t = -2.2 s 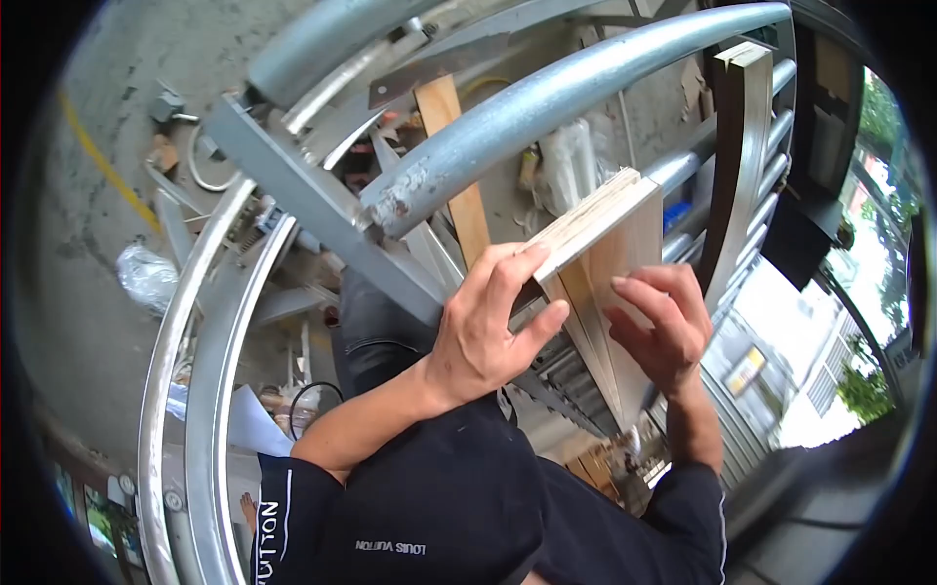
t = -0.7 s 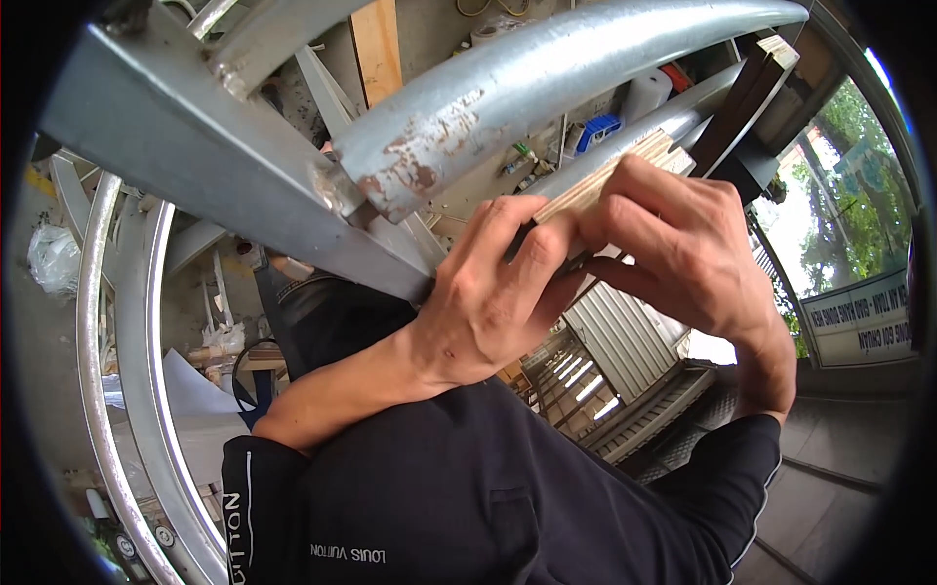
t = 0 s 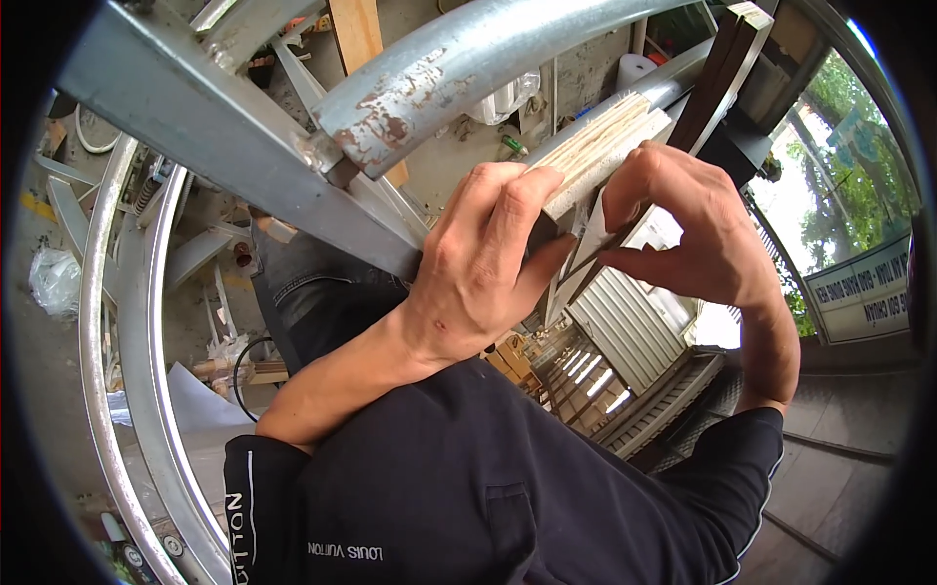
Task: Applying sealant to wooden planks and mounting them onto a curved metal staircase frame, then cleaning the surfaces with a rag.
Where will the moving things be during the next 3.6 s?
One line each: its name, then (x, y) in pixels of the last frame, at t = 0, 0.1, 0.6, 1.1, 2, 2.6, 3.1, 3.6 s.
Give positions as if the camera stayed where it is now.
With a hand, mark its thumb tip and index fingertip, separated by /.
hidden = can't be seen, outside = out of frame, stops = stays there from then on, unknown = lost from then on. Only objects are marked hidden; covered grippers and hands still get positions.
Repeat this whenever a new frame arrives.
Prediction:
thin brown wooden trim strip: (581, 275) (590, 275) (576, 257) (553, 242) (565, 277) (609, 354) (580, 368) (601, 344)
left hand: (553, 233)/(557, 170) (561, 232)/(565, 169) (516, 233)/(547, 208) (605, 184)/(586, 164) (576, 278)/(568, 257) (676, 416)/(686, 374) (728, 454)/(739, 420) (772, 368)/(846, 320)
right hand: (610, 257)/(633, 222) (616, 261)/(638, 235) (572, 294)/(570, 295) (536, 250)/(539, 247) (542, 289)/(568, 280) (576, 346)/(585, 338) (566, 333)/(571, 325) (590, 320)/(594, 312)

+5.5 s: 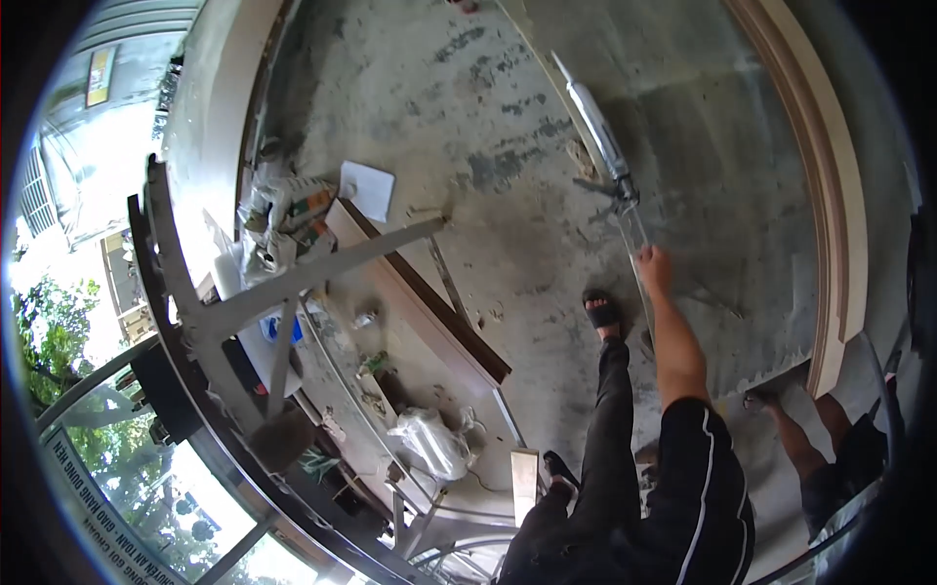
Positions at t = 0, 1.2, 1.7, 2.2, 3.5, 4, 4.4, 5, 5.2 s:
caulking gun with sealant tube: (612, 164) outside outside outside outside outside outside outside outside
left hand: (397, 536)/(399, 531) outside outside outside outside outside outside outside outside
right hand: (628, 255)/(639, 258) (417, 574)/(428, 567) outside (458, 550)/(457, 540) outside outside outside outside outside

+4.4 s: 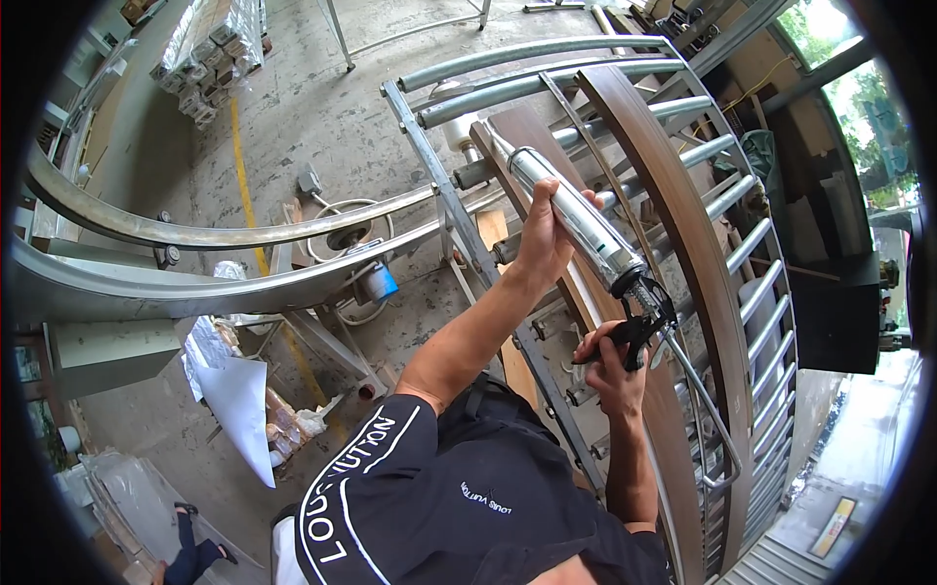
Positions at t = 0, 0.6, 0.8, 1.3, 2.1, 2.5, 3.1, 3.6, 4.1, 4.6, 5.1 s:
caulking gun with sealant tube: (603, 249) (626, 296) (637, 318) (657, 381) (674, 480) (677, 515) (676, 551) (679, 571) outside outside outside
left hand: (549, 176)/(572, 187) (580, 223)/(595, 229) (591, 244)/(607, 249) (623, 313)/(638, 321) (668, 441)/(669, 446) (672, 481)/(671, 488) (678, 524)/(673, 531) (683, 553)/(677, 557) (685, 581)/outside outside outside
right hand: (587, 353)/(596, 339) (619, 386)/(616, 385) (630, 403)/(626, 403) (648, 454)/(640, 455) (661, 525)/(650, 528) (652, 560)/(651, 562) outside outside outside outside outside

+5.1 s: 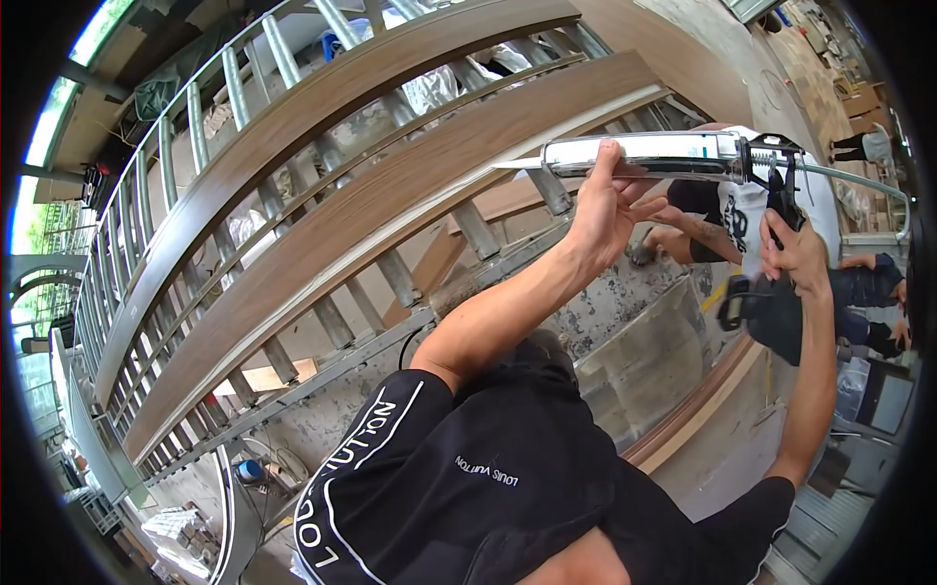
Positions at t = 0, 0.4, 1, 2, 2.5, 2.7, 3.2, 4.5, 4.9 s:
caulking gun with sealant tube: (688, 156) (721, 134) (747, 130) (717, 154) (559, 322) (546, 367) (563, 396) (601, 393) (601, 393)
left hand: (607, 138)/(638, 158) (663, 112)/(690, 130) (716, 97)/(731, 115) (717, 113)/(726, 128) (617, 302)/(605, 304) (550, 334)/(545, 333) (392, 365)/(359, 362) (317, 437)/(326, 427) (274, 481)/(267, 467)
right hand: (762, 223)/(772, 242) (791, 193)/(799, 214) (807, 171)/(812, 198) (778, 248)/(760, 220) (570, 378)/(559, 368) (543, 415)/(536, 410) (561, 428)/(555, 419) (270, 286)/(281, 283) (257, 240)/(251, 228)

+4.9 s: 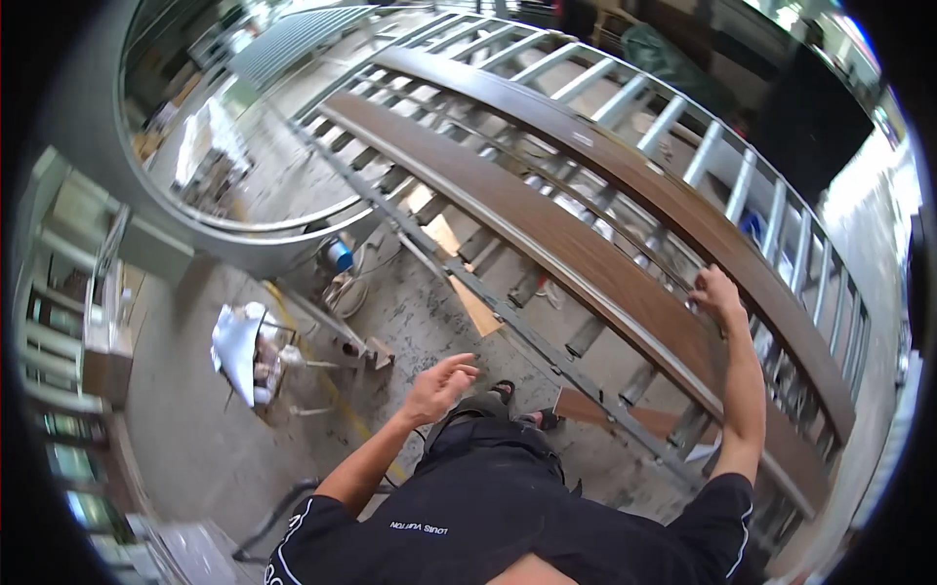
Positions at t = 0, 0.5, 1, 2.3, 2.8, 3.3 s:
thin brown wooden trim strip: (578, 197) (562, 170) (637, 194) (741, 352) (770, 392) (734, 403)
left hand: (464, 377)/(469, 357) (448, 207)/(453, 201) (441, 69)/(440, 63) outside unknown
right hand: (694, 297)/(701, 288) (729, 284)/(730, 270) (779, 285)/(777, 273) (810, 481)/(815, 477) (803, 480)/(813, 477) (780, 479)/(792, 475)

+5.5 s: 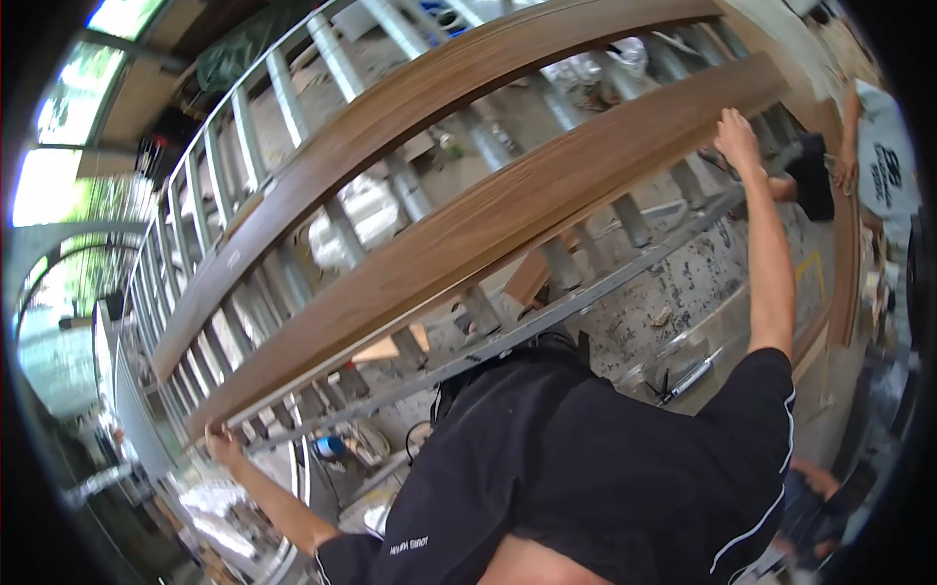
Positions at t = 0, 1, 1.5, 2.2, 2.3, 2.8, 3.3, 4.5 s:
thin brown wooden trim strip: (505, 252) (331, 364) (268, 441) (326, 518) stops
left hand: (218, 421)/(210, 414) (250, 404)/(246, 406) (344, 370)/(318, 355) (434, 381)/(429, 376) (439, 370)/(434, 364) (434, 376)/(430, 369) (439, 397)/(440, 394) (239, 483)/(242, 479)
right hand: (723, 127)/(727, 116) (544, 255)/(533, 231) (409, 342)/(385, 327) (386, 329)/(358, 327) (380, 324)/(352, 319) (359, 321)/(333, 320) (361, 338)/(337, 345) (239, 422)/(231, 420)

